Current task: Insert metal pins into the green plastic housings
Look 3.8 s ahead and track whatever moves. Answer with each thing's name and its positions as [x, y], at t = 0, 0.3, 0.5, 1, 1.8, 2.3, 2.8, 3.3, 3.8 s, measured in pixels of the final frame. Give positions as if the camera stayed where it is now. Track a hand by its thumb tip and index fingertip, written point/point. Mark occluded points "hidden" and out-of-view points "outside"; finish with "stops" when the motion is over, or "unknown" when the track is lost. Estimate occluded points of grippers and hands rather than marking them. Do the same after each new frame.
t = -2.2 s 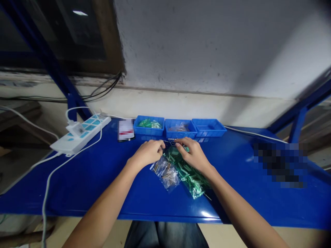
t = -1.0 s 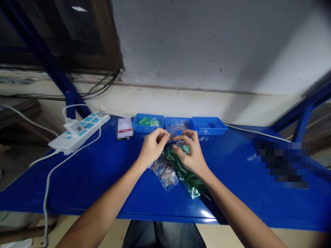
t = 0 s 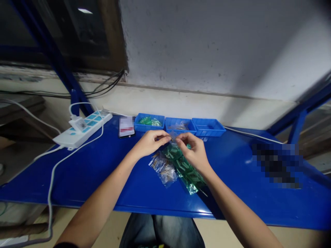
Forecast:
small clear plastic bag: [173, 138] [196, 117] hidden hidden hidden hidden hidden hidden hidden
small clear plastic bag: [157, 162] [157, 162] [159, 156] [164, 133] [171, 139] [169, 137] [172, 138] [169, 137] [175, 138]
left hand: [169, 138]/[170, 141] [156, 161]/[158, 149] [157, 156]/[159, 150] [161, 132]/[158, 133] [171, 142]/[172, 142] [171, 139]/[171, 143] [173, 140]/[173, 144] [165, 135]/[165, 139] [169, 142]/[174, 142]
right hand: [181, 138]/[179, 138] [202, 124]/[199, 117] [190, 132]/[190, 123] [174, 140]/[172, 138] [174, 142]/[175, 146] [174, 141]/[173, 145] [175, 142]/[175, 147] [178, 141]/[172, 141] [179, 135]/[176, 138]

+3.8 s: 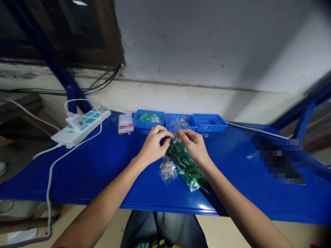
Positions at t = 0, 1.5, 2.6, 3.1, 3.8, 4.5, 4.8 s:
small clear plastic bag: [175, 134] [174, 134] [168, 137] [174, 135] [174, 135] [176, 137] [218, 102]
left hand: [169, 138]/[174, 138] [170, 135]/[173, 135] [161, 137]/[164, 134] [168, 139]/[172, 139] [172, 141]/[175, 141] [171, 138]/[175, 138] [165, 144]/[168, 135]
right hand: [179, 131]/[176, 134] [178, 133]/[175, 139] [175, 135]/[173, 140] [178, 135]/[179, 137] [176, 134]/[174, 139] [177, 132]/[174, 141] [215, 114]/[210, 113]

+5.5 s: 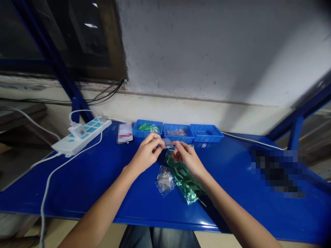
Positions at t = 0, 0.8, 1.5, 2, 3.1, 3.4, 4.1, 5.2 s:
small clear plastic bag: [168, 144] [170, 146] [168, 149] [168, 157] [169, 146] [171, 145] [170, 144] hidden
left hand: [161, 147]/[164, 149] [167, 145]/[167, 145] [164, 140]/[169, 146] [162, 156]/[161, 152] [165, 141]/[169, 146] [166, 145]/[169, 145] [165, 144]/[167, 144] [173, 159]/[173, 142]
right hand: [174, 143]/[170, 147] [175, 150]/[170, 146] [176, 149]/[170, 146] [172, 153]/[167, 150] [176, 151]/[172, 150] [178, 148]/[171, 149] [174, 149]/[169, 152] [175, 151]/[173, 150]

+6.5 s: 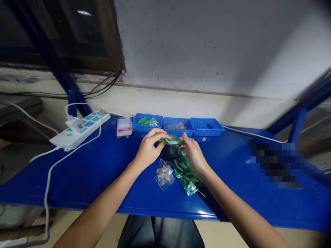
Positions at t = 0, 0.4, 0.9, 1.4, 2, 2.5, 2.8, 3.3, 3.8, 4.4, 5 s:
small green plastic bag: [173, 142] [178, 135] [175, 139] [169, 143] [191, 118] [150, 122] hidden hidden hidden hidden hidden
small green plastic bag: hidden hidden hidden hidden hidden hidden hidden [171, 144] [182, 143] [177, 141] [172, 145]
left hand: [165, 140]/[171, 140] [166, 137]/[171, 139] [167, 139]/[171, 138] [164, 134]/[167, 138] [174, 148]/[176, 140] [173, 155]/[172, 145] [173, 155]/[172, 141] [167, 147]/[169, 144] [163, 139]/[166, 139] [169, 142]/[173, 139] [166, 136]/[172, 152]
right hand: [180, 136]/[175, 143] [183, 138]/[182, 137] [182, 136]/[173, 144] [179, 146]/[169, 138] [196, 121]/[193, 121] [163, 133]/[166, 126] [181, 139]/[179, 139] [175, 146]/[173, 143] [184, 138]/[183, 138] [183, 138]/[178, 146] [181, 146]/[176, 145]

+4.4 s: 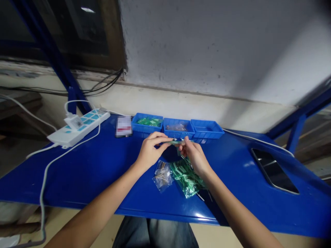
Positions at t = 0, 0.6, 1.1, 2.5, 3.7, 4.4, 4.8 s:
small green plastic bag: [176, 143] [171, 146] [177, 143] [175, 144] [171, 142] [169, 143] [169, 148]
left hand: [169, 143]/[173, 140] [166, 136]/[171, 153] [167, 143]/[176, 141] [169, 142]/[171, 141] [166, 138]/[166, 137] [162, 139]/[165, 138] [167, 138]/[171, 146]
right hand: [183, 139]/[177, 147] [180, 148]/[176, 147] [185, 137]/[178, 147] [180, 138]/[174, 147] [182, 139]/[175, 144] [176, 146]/[176, 149] [179, 150]/[176, 149]

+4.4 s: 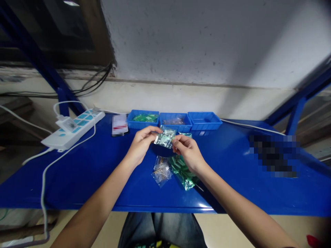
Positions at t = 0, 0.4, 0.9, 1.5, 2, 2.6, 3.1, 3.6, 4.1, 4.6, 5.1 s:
small green plastic bag: [165, 138] [166, 143] [168, 141] [164, 142] [136, 115] hidden hidden hidden hidden hidden hidden
small clear plastic bag: hidden hidden hidden hidden [162, 169] [161, 159] [173, 143] [170, 138] [172, 137] [170, 138] [171, 134]
left hand: [158, 134]/[161, 133] [163, 133]/[168, 141] [163, 138]/[167, 141] [164, 137]/[163, 139] [157, 134]/[160, 130] [163, 152]/[161, 151] [170, 144]/[173, 144] [167, 135]/[168, 139] [170, 143]/[174, 143] [166, 138]/[167, 139] [174, 149]/[176, 146]
right hand: [172, 140]/[173, 144] [175, 144]/[173, 144] [172, 136]/[171, 147] [175, 143]/[167, 141] [180, 137]/[177, 134] [174, 143]/[172, 141] [177, 134]/[174, 146] [179, 143]/[171, 140] [177, 137]/[174, 139] [179, 143]/[170, 140] [179, 137]/[176, 141]

